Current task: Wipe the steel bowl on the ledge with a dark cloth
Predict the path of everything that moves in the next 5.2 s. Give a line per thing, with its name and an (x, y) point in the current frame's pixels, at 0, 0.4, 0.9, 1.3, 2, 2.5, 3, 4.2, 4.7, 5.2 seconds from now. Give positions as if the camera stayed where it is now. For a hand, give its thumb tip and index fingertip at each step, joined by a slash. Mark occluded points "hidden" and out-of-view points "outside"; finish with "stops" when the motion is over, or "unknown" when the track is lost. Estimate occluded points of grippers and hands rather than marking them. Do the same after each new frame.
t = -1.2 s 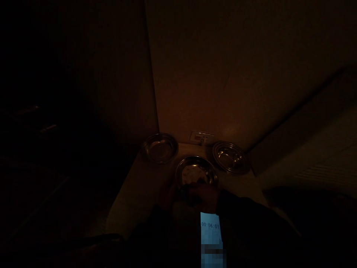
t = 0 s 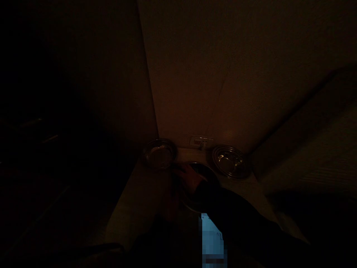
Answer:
round steel bowl: (198, 186) (197, 185) (192, 187) (192, 186) (192, 187) (190, 187) (190, 187) (192, 186) (193, 184) (191, 183)
dark cloth: (181, 175) (178, 174) (189, 166) (200, 178) (193, 168) (195, 185) (195, 189) (190, 178) (181, 186) (179, 193)
left hand: (175, 186)/(177, 182) (176, 185)/(178, 180) (173, 185)/(173, 178) (172, 185)/(172, 178) (173, 183)/(174, 176) (171, 184)/(172, 179) (171, 184)/(172, 179) (171, 185)/(175, 181) (171, 184)/(176, 181) (169, 183)/(173, 179)
right hand: (179, 177)/(172, 172) (180, 176)/(173, 170) (190, 166)/(184, 163) (204, 171)/(198, 163) (206, 171)/(197, 159) (201, 179)/(192, 175) (207, 188)/(195, 178) (185, 180)/(184, 178) (180, 183)/(175, 174) (176, 194)/(174, 192)

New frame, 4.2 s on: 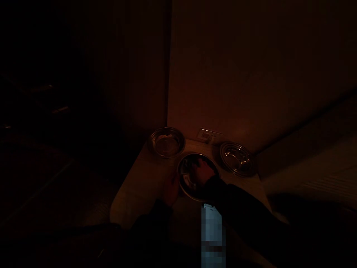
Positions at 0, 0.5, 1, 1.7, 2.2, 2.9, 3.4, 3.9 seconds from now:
dark cloth: (195, 169) (187, 176) (185, 182) (203, 191) (188, 177) (203, 176) (206, 179) (195, 163)
right hand: (191, 171)/(189, 168) (186, 172)/(181, 164) (181, 182)/(179, 180) (204, 199)/(199, 198) (192, 179)/(185, 173) (200, 172)/(197, 168) (208, 186)/(201, 181) (199, 167)/(193, 167)

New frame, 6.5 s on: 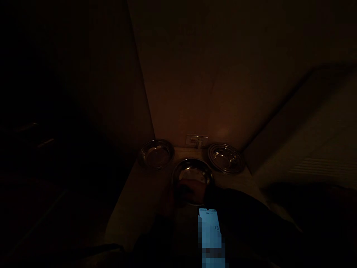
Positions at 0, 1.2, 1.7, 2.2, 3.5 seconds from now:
dark cloth: (184, 193) (194, 191) (215, 177) (214, 187) (199, 174)
right hand: (183, 196)/(175, 189) (195, 194)/(186, 192) (214, 177)/(211, 168) (214, 196)/(212, 171) (201, 198)/(196, 174)

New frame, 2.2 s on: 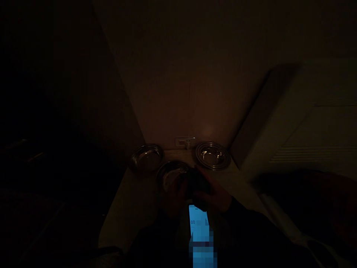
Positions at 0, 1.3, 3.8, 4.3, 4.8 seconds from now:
round steel bowl: (174, 179) (172, 181) hidden hidden (168, 186)
dark cloth: (196, 183) (179, 172) (165, 184) (172, 185) (170, 174)
left hand: (185, 179)/(186, 173) (170, 172)/(175, 174) unknown
right hand: (195, 191)/(195, 168) (182, 193)/(176, 172) (173, 209)/(167, 205) (175, 203)/(166, 195) (172, 187)/(165, 171)

